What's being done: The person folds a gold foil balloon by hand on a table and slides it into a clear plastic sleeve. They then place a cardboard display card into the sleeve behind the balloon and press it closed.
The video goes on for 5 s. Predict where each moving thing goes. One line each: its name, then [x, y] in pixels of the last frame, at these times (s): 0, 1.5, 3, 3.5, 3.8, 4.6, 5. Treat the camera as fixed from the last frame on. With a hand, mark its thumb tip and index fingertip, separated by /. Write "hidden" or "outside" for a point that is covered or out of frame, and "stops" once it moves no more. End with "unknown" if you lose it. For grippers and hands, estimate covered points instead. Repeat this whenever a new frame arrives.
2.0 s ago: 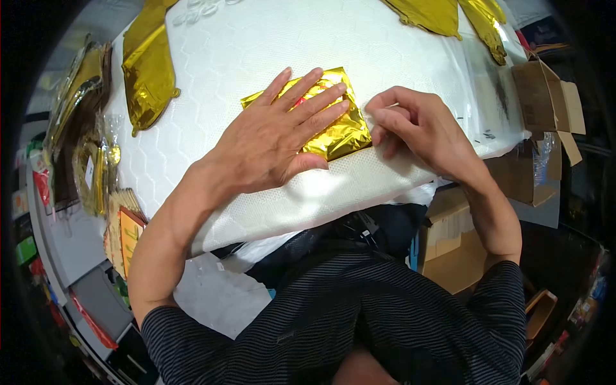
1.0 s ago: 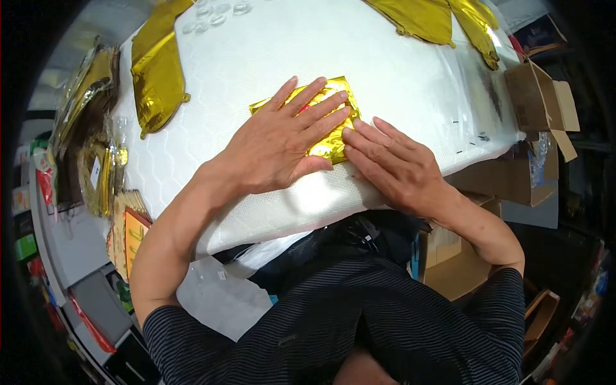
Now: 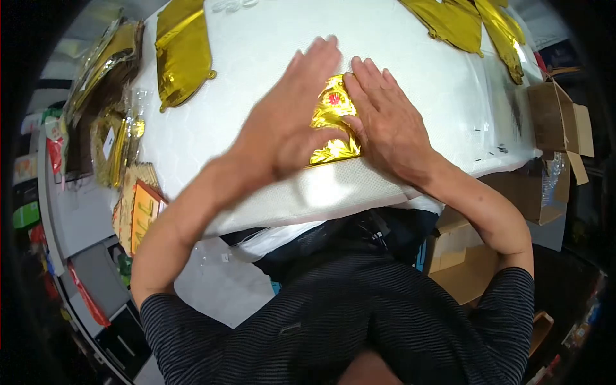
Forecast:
folded gold foil balloon: [325, 121] [337, 119] [336, 106] [341, 100] [352, 98] [360, 113] [356, 133]
left hand: [348, 150]/[343, 65] [322, 160]/[336, 128] [335, 151]/[333, 138] [327, 129]/[325, 124] [327, 83]/[321, 97] [326, 97]/[324, 112] [325, 125]/[321, 141]
right hand: [349, 119]/[351, 78] [385, 102]/[374, 70] [377, 131]/[372, 121] [379, 123]/[369, 112] [398, 84]/[378, 72] [366, 117]/[360, 97] [365, 138]/[363, 99]

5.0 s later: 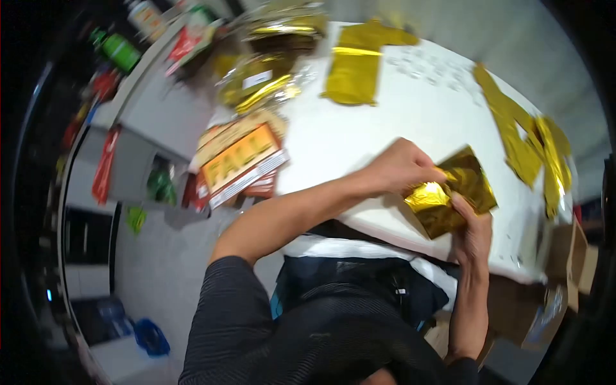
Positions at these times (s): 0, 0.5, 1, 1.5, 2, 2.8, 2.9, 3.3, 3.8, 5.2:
folded gold foil balloon: [450, 193] [458, 203] [451, 198] [450, 198] [449, 199] [471, 203] [466, 201] [464, 201] stops
cardboard display card: [243, 164] [241, 162] [236, 161] [238, 165] [236, 162] [392, 161] [392, 161] [394, 167] [406, 167] [398, 157]
small white ribbon coil: [422, 78] [422, 78] [422, 78] [422, 78] [422, 78] [422, 78] [422, 78] [422, 78] [422, 78] [400, 77]
left hand: [441, 178]/[429, 187] [268, 183]/[262, 152] [235, 185]/[236, 170] [236, 191]/[239, 179] [231, 179]/[235, 166] [328, 148]/[327, 136] [334, 142]/[339, 126] [410, 151]/[423, 144] [418, 141]/[420, 130] [404, 84]/[398, 77]
right hand: [455, 197]/[459, 178] [463, 207]/[469, 190] [457, 204]/[461, 187] [455, 203]/[461, 186] [456, 203]/[459, 188] [476, 210]/[483, 196] [471, 209]/[478, 197] [468, 208]/[476, 197] [464, 209]/[471, 198] [460, 208]/[468, 194]

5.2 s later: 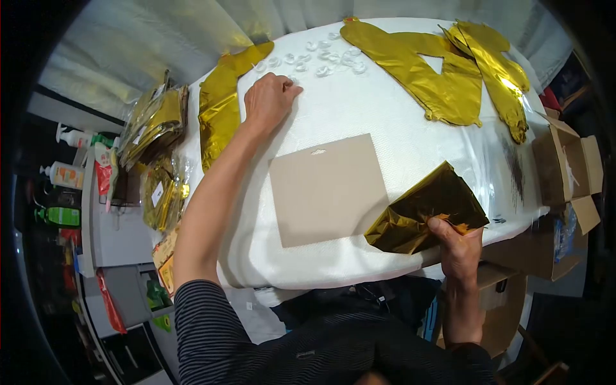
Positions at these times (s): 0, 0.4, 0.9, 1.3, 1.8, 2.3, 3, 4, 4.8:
folded gold foil balloon: [428, 212] [429, 211] [428, 209] [427, 209] [439, 229] [416, 258] [374, 252] [370, 240] [399, 259]
cardboard display card: [329, 191] [329, 191] [329, 191] [331, 191] [345, 217] [364, 233] [361, 237] [358, 229] [390, 241]
small white ribbon coil: [294, 83] [294, 86] [325, 199] [325, 198] [345, 223] [367, 244] hidden hidden hidden
left hand: [298, 91]/[289, 86] [292, 91]/[284, 92] [309, 201]/[310, 189] [301, 165]/[297, 148] [326, 209]/[302, 174] [345, 234]/[325, 205] [348, 248]/[347, 230] [350, 237]/[350, 217] [376, 249]/[375, 227]
right hand: [430, 224]/[437, 195] [431, 223]/[438, 193] [432, 222]/[442, 191] [430, 223]/[438, 194] [444, 239]/[452, 216] [420, 269]/[424, 245] [371, 259]/[381, 234] [417, 258]/[434, 227] [403, 268]/[402, 254]

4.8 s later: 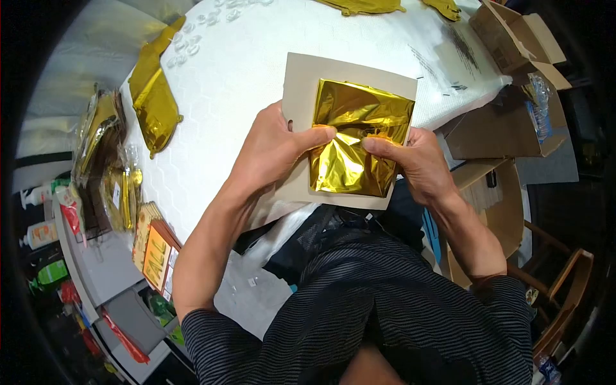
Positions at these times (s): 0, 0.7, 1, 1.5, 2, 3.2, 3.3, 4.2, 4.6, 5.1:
folded gold foil balloon: [359, 138] [371, 125] [373, 129] [381, 130] [431, 176] [471, 166] [471, 166] [448, 165] [441, 167] [443, 170]
cardboard display card: [346, 131] [357, 118] [361, 123] [370, 123] [422, 164] [461, 153] [461, 152] [435, 152] [429, 154] [429, 157]
clear plastic sleeve: [428, 63] [428, 63] [428, 63] [428, 63] [428, 63] [441, 64] [431, 65] [317, 107] [308, 109] [319, 109]
left hand: [328, 132]/[321, 115] [309, 167]/[324, 147] [312, 169]/[322, 154] [321, 166]/[327, 150] [377, 71]/[386, 59] [401, 100]/[430, 72] [392, 110]/[417, 83] [320, 137]/[309, 122] [306, 138]/[305, 126] [318, 137]/[321, 128]
right hand: [367, 142]/[363, 135] [382, 131]/[374, 125] [381, 138]/[375, 130] [390, 138]/[383, 131] [439, 183]/[433, 173] [478, 175]/[475, 166] [478, 174]/[474, 165] [461, 175]/[456, 166] [455, 176]/[449, 165] [456, 180]/[450, 170]

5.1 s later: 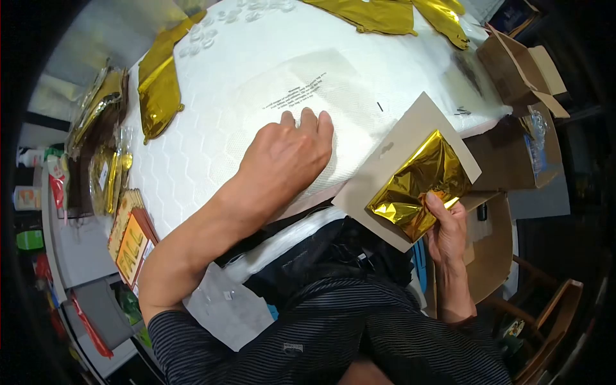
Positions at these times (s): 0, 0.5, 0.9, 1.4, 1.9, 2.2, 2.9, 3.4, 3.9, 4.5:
folded gold foil balloon: [420, 186] [447, 162] [447, 156] [408, 184] [404, 183] [405, 182] [389, 181] [385, 181] [373, 182] [380, 173]
cardboard display card: [408, 173] [441, 149] [440, 146] [399, 175] [394, 172] [398, 174] [379, 172] [370, 172] [363, 173] [369, 164]
clear plastic sleeve: [306, 116] [333, 121] [333, 123] [336, 131] [333, 133] [340, 134] [299, 134] [298, 131] [289, 137] [312, 130]
left hand: [301, 141]/[305, 133] [326, 131]/[321, 134] [344, 131]/[334, 131] [355, 122]/[353, 120] [369, 109]/[369, 106] [366, 132]/[366, 124] [353, 151]/[355, 146] [356, 154]/[359, 147] [338, 147]/[344, 136] [337, 166]/[341, 159]
right hand: [432, 196]/[427, 187] [457, 175]/[454, 167] [458, 170]/[458, 161] [418, 191]/[413, 183] [412, 192]/[407, 184] [411, 190]/[406, 182] [390, 190]/[387, 180] [382, 188]/[377, 179] [372, 189]/[368, 179] [380, 181]/[375, 171]

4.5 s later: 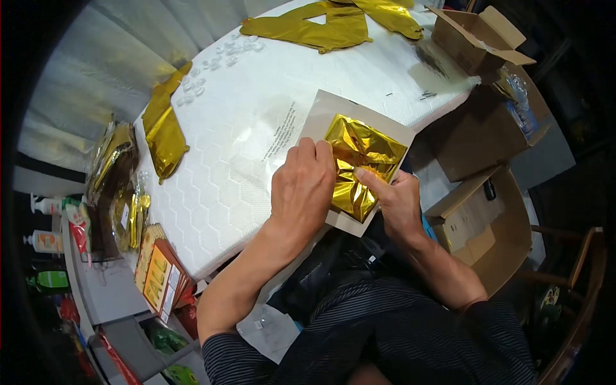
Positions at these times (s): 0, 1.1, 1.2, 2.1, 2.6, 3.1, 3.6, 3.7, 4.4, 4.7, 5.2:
folded gold foil balloon: [360, 167] [350, 163] [351, 163] [342, 174] [340, 176] [333, 175] [325, 174] [324, 174] [311, 169] [306, 167] [299, 166]
cardboard display card: [347, 161] [336, 160] [339, 159] [331, 172] [327, 173] [321, 172] [315, 171] [313, 170] [303, 168] [300, 166] [294, 165]
clear plastic sleeve: [292, 142] [284, 150] [284, 146] [291, 153] [291, 153] [290, 153] [287, 153] [287, 153] [284, 157] [292, 162] [292, 165]
left hand: [319, 168]/[319, 160] [303, 204]/[315, 184] [322, 182]/[328, 153] [310, 174]/[310, 164] [310, 166]/[309, 162] [309, 164]/[307, 161] [299, 167]/[298, 163] [299, 168]/[299, 163] [300, 161]/[297, 155] [308, 168]/[305, 160] [317, 166]/[312, 160]
right hand: [360, 173]/[356, 166] [355, 169]/[353, 163] [350, 171]/[348, 165] [358, 196]/[358, 212] [349, 199]/[349, 216] [344, 199]/[344, 215] [336, 196]/[334, 214] [335, 195]/[332, 213] [324, 190]/[323, 206] [322, 187]/[321, 205] [323, 185]/[321, 204]

